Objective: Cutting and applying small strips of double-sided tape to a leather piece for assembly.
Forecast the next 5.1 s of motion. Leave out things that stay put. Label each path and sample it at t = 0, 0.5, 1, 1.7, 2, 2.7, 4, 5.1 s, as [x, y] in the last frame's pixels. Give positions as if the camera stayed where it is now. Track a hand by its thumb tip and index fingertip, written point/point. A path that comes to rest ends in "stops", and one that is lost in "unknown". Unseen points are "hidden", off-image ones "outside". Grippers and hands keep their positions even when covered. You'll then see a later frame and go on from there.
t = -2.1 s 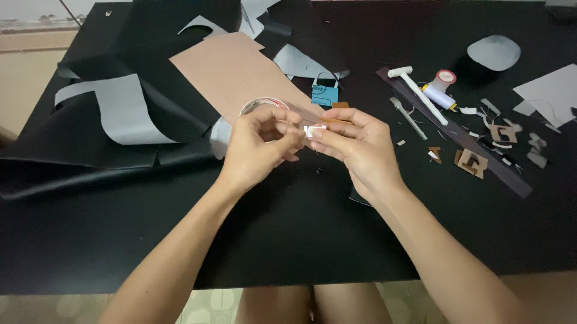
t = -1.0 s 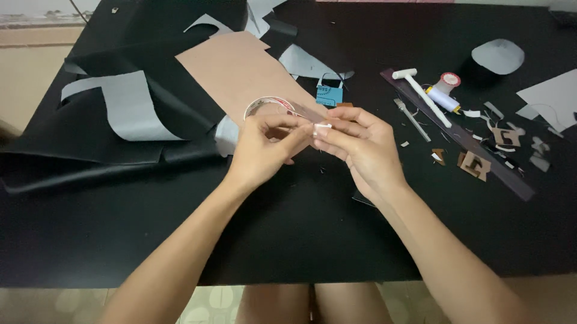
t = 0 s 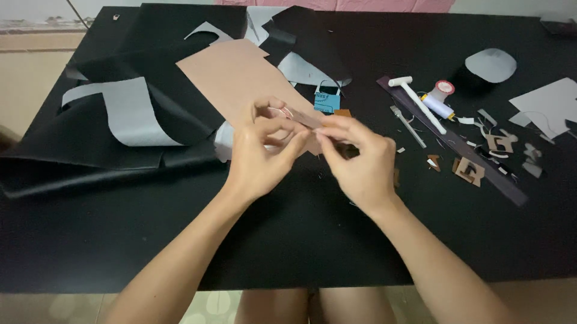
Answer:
small leather piece with white tape: [315, 131] [309, 125] [305, 123] [299, 126] [302, 129] [307, 128] [307, 144] [303, 144]
left hand: [305, 133]/[303, 130] [309, 137]/[306, 127] [311, 126]/[292, 114] [309, 135]/[310, 127] [307, 133]/[312, 129] [303, 136]/[305, 131] [310, 150]/[314, 130] [304, 144]/[302, 136]
right hand: [315, 138]/[315, 127] [318, 133]/[317, 114] [312, 134]/[313, 117] [314, 133]/[307, 128] [312, 140]/[310, 134] [310, 143]/[308, 132] [313, 155]/[309, 150] [312, 152]/[305, 143]

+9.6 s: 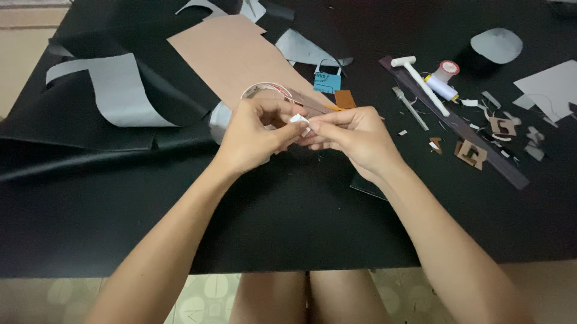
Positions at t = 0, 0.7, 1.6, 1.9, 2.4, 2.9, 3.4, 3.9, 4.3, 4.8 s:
left hand: [303, 129]/[304, 117] [302, 125]/[306, 116] [300, 120]/[295, 115] [299, 118]/[297, 115] [300, 122]/[295, 118] [314, 121]/[302, 88] [299, 115]/[304, 102] [302, 121]/[307, 109] [301, 113]/[304, 97] [304, 119]/[308, 102]
right hand: [309, 127]/[304, 121] [311, 125]/[306, 121] [309, 123]/[302, 113] [310, 122]/[305, 113] [308, 124]/[303, 116] [312, 121]/[304, 113] [308, 127]/[303, 116] [307, 127]/[303, 122] [314, 112]/[304, 117] [307, 128]/[310, 126]

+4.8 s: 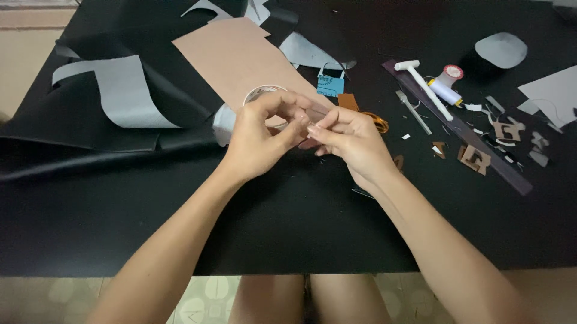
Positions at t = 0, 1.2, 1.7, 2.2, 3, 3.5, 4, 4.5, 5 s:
small leather piece with white tape: [307, 122] [308, 110] [308, 118] [305, 118] [308, 120] [315, 109] [316, 107] [307, 109] [312, 112]
left hand: [307, 122]/[311, 105] [313, 122]/[301, 116] [303, 130]/[297, 108] [300, 127]/[295, 102] [300, 133]/[302, 111] [318, 127]/[307, 122] [316, 122]/[306, 107] [313, 124]/[311, 115] [311, 127]/[312, 119]
right hand: [311, 131]/[314, 128] [317, 122]/[311, 117] [309, 127]/[306, 126] [312, 129]/[307, 122] [314, 130]/[305, 124] [321, 120]/[312, 119] [319, 120]/[313, 122] [316, 125]/[310, 120] [317, 125]/[312, 120]

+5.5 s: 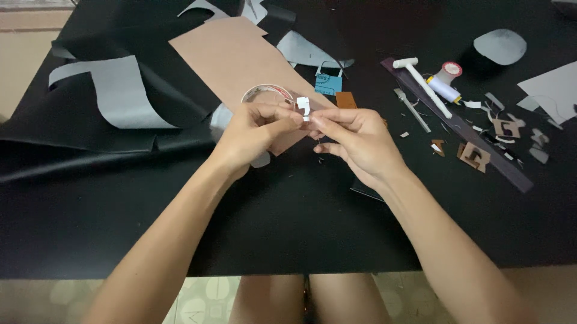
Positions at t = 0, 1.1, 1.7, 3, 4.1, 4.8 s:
small leather piece with white tape: [303, 109] [303, 112] [303, 111] [308, 109] [312, 106] [313, 101]
left hand: [302, 121]/[305, 119] [301, 122]/[305, 122] [305, 119]/[303, 126] [305, 107]/[300, 99] [274, 107]/[274, 110] [287, 116]/[287, 130]
right hand: [315, 121]/[306, 118] [315, 124]/[307, 120] [314, 125]/[307, 120] [311, 124]/[309, 116] [316, 120]/[312, 113] [320, 116]/[315, 110]

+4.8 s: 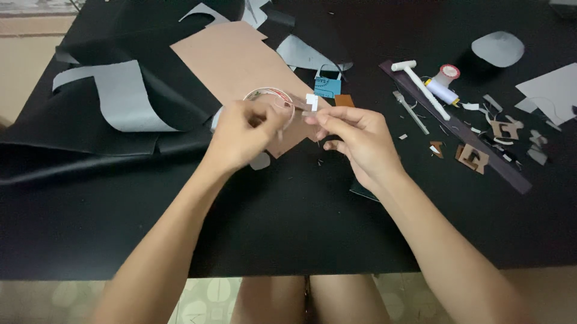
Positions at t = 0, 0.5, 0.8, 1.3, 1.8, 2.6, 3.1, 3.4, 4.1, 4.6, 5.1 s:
small leather piece with white tape: [311, 105] [312, 103] [308, 107] [303, 112] [312, 123] [321, 118] [323, 114] stops
small white tape backing strip: [279, 134] [294, 163] stops
left hand: [285, 119]/[285, 134] [295, 134]/[293, 130] [295, 115]/[299, 127] [297, 119]/[296, 118] [300, 130]/[302, 127] [302, 133]/[313, 121] [308, 142]/[315, 124] [305, 125]/[312, 115] [319, 133]/[319, 123] [319, 119]/[318, 118] [311, 129]/[314, 122]
right hand: [317, 120]/[312, 113] [319, 119]/[315, 111] [316, 122]/[311, 114] [308, 129]/[305, 122] [310, 127]/[308, 125] [318, 119]/[317, 121] [318, 115]/[317, 116] [320, 115]/[318, 117] [317, 120]/[314, 120] [317, 117]/[311, 119] [321, 112]/[317, 116]

